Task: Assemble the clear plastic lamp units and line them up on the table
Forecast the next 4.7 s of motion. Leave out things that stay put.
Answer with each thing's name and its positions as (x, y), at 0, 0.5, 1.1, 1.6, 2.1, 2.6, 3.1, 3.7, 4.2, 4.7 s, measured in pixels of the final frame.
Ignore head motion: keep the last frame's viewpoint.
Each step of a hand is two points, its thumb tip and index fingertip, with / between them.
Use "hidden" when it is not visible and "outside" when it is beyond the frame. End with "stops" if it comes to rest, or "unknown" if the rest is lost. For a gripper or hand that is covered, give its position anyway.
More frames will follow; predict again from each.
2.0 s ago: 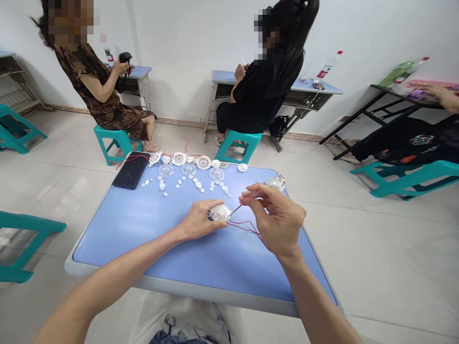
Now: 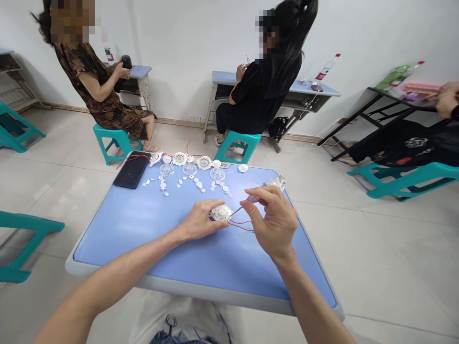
right hand: (243, 199)/(244, 192) (250, 200)/(248, 188) (249, 199)/(249, 190) (243, 202)/(244, 195) (251, 202)/(251, 187) (246, 201)/(249, 189) (251, 202)/(256, 186) (244, 201)/(249, 189) (244, 204)/(250, 189) (254, 203)/(261, 184)

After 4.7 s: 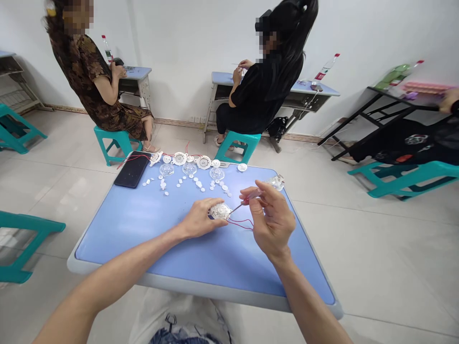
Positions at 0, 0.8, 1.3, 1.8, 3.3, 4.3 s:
small screwdriver with clear and red handle: (244, 202) (251, 199) (255, 196) (269, 192) (265, 215) (264, 215)
right hand: (252, 202)/(259, 183) (261, 194)/(268, 177) (261, 188)/(271, 178) (272, 190)/(277, 185) (266, 230)/(262, 227) (227, 210)/(232, 217)

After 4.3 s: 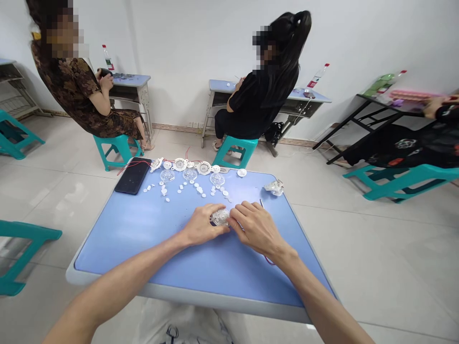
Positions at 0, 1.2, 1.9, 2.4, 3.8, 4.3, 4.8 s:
right hand: (229, 217)/(234, 223) (238, 220)/(234, 224) (244, 196)/(240, 196) (247, 180)/(241, 180) (247, 181)/(242, 180) (247, 181)/(243, 178) (233, 215)/(232, 209)

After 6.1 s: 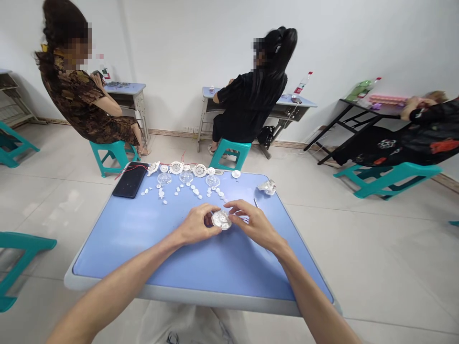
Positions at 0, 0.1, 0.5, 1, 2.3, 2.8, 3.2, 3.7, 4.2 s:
clear plastic lamp unit with red cord: (221, 220) (222, 220) (223, 225) (224, 229) (235, 239) (231, 238) (223, 229) (223, 225) (223, 225)
small screwdriver with clear and red handle: (256, 204) (256, 204) (256, 204) (256, 204) (256, 204) (256, 204) (256, 204) (264, 221) (275, 202)
left hand: (221, 230)/(224, 214) (222, 232)/(223, 216) (228, 238)/(218, 221) (227, 242)/(229, 218) (242, 263)/(246, 229) (239, 260)/(235, 231) (231, 243)/(224, 224) (232, 241)/(220, 222) (232, 240)/(218, 221)
right hand: (231, 216)/(224, 209) (232, 224)/(226, 210) (226, 239)/(222, 219) (236, 233)/(225, 222) (230, 228)/(230, 221) (225, 236)/(218, 226) (256, 218)/(250, 213) (267, 224)/(266, 223) (278, 200)/(277, 202)

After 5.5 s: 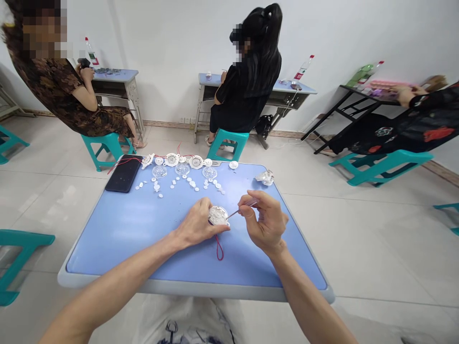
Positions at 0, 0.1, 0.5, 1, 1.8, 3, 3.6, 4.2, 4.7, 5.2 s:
right hand: (243, 205)/(248, 194) (243, 205)/(248, 194) (237, 201)/(242, 190) (237, 203)/(245, 193) (242, 207)/(240, 195) (236, 207)/(239, 198) (246, 207)/(249, 193) (239, 211)/(243, 202) (245, 207)/(250, 190) (239, 206)/(245, 194)

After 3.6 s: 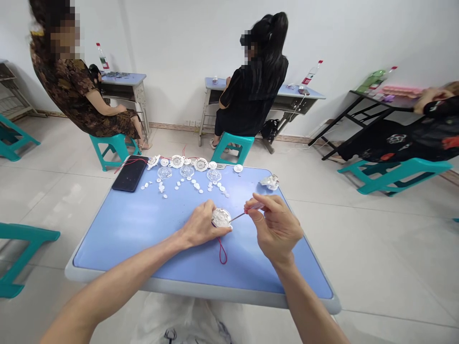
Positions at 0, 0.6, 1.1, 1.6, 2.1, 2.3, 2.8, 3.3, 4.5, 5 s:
small screwdriver with clear and red handle: (247, 211) (244, 212) (245, 210) (245, 211) (243, 212) (243, 212) (242, 211) (243, 208) (248, 219) (266, 210)
right hand: (250, 209)/(254, 196) (243, 213)/(248, 204) (250, 209)/(255, 192) (244, 209)/(250, 197) (247, 212)/(255, 196) (245, 210)/(252, 197) (247, 210)/(250, 197) (253, 208)/(252, 194) (255, 221)/(260, 210) (263, 201)/(264, 185)

